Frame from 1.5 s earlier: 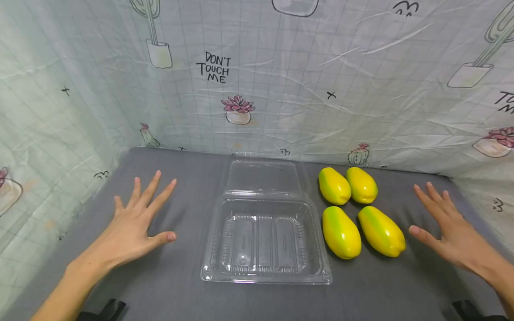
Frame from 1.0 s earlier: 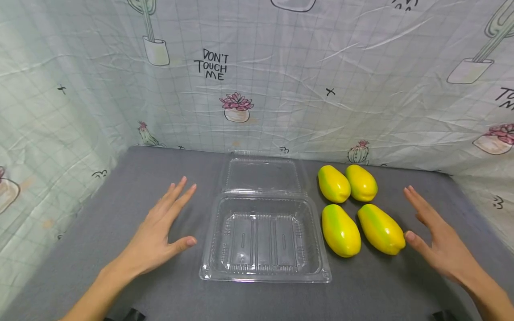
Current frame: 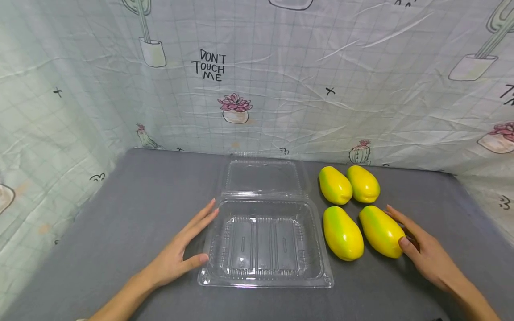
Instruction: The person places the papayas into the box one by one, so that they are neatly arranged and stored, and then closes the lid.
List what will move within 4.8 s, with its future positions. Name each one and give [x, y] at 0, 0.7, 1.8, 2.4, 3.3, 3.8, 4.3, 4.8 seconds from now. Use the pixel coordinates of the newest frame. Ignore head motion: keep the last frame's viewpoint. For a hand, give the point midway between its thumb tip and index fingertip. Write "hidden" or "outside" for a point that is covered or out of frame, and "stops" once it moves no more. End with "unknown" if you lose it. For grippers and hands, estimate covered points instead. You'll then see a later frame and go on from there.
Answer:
yellow-green papaya: [382, 232] [382, 231] [383, 233] [388, 228] [370, 210] [354, 206] [329, 202] [306, 204]
right hand: [390, 221] [388, 225] [389, 226] [396, 222] [379, 208] [363, 210] [339, 207] [314, 209]

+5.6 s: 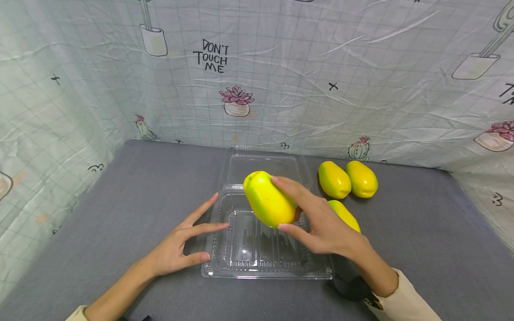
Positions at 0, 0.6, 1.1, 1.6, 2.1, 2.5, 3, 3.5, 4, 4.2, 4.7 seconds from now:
yellow-green papaya: [270, 199] [254, 204] [249, 208] [247, 212] [244, 216] [243, 215] stops
right hand: [274, 205] [257, 211] [251, 215] [249, 218] [249, 220] [248, 218] [251, 214] [251, 212] [251, 211] [252, 211] [256, 208]

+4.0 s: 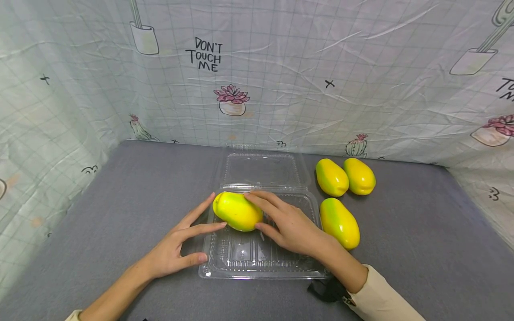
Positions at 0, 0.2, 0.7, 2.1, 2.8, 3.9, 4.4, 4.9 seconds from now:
right hand: [248, 212] [249, 211] [253, 208] [317, 200] [333, 209] [336, 221] [338, 223] [342, 226]

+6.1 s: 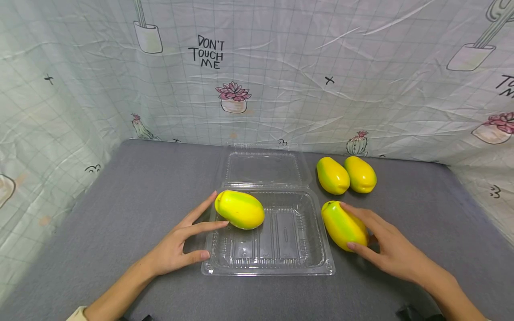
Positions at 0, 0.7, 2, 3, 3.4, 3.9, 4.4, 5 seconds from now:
yellow-green papaya: [345, 226] [350, 217] [327, 193] [305, 189] [297, 192] [293, 193] [289, 198] [286, 202]
right hand: [345, 227] [352, 221] [330, 201] [308, 196] [298, 197] [294, 198] [289, 203] [286, 207]

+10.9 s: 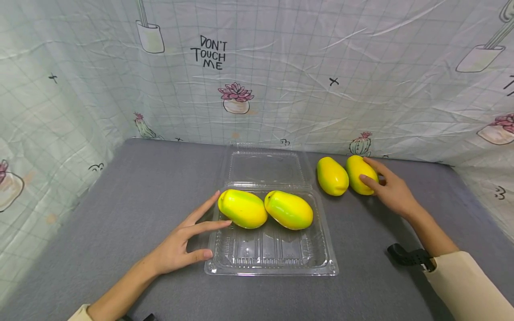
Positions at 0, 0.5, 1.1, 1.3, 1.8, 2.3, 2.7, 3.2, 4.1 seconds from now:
yellow-green papaya: [362, 175] [363, 175] [364, 176] [367, 172] [375, 161] [367, 160] [359, 160] [333, 170] [286, 199]
right hand: [363, 167] [363, 167] [365, 167] [369, 164] [379, 155] [373, 156] [366, 158] [339, 174] [289, 207]

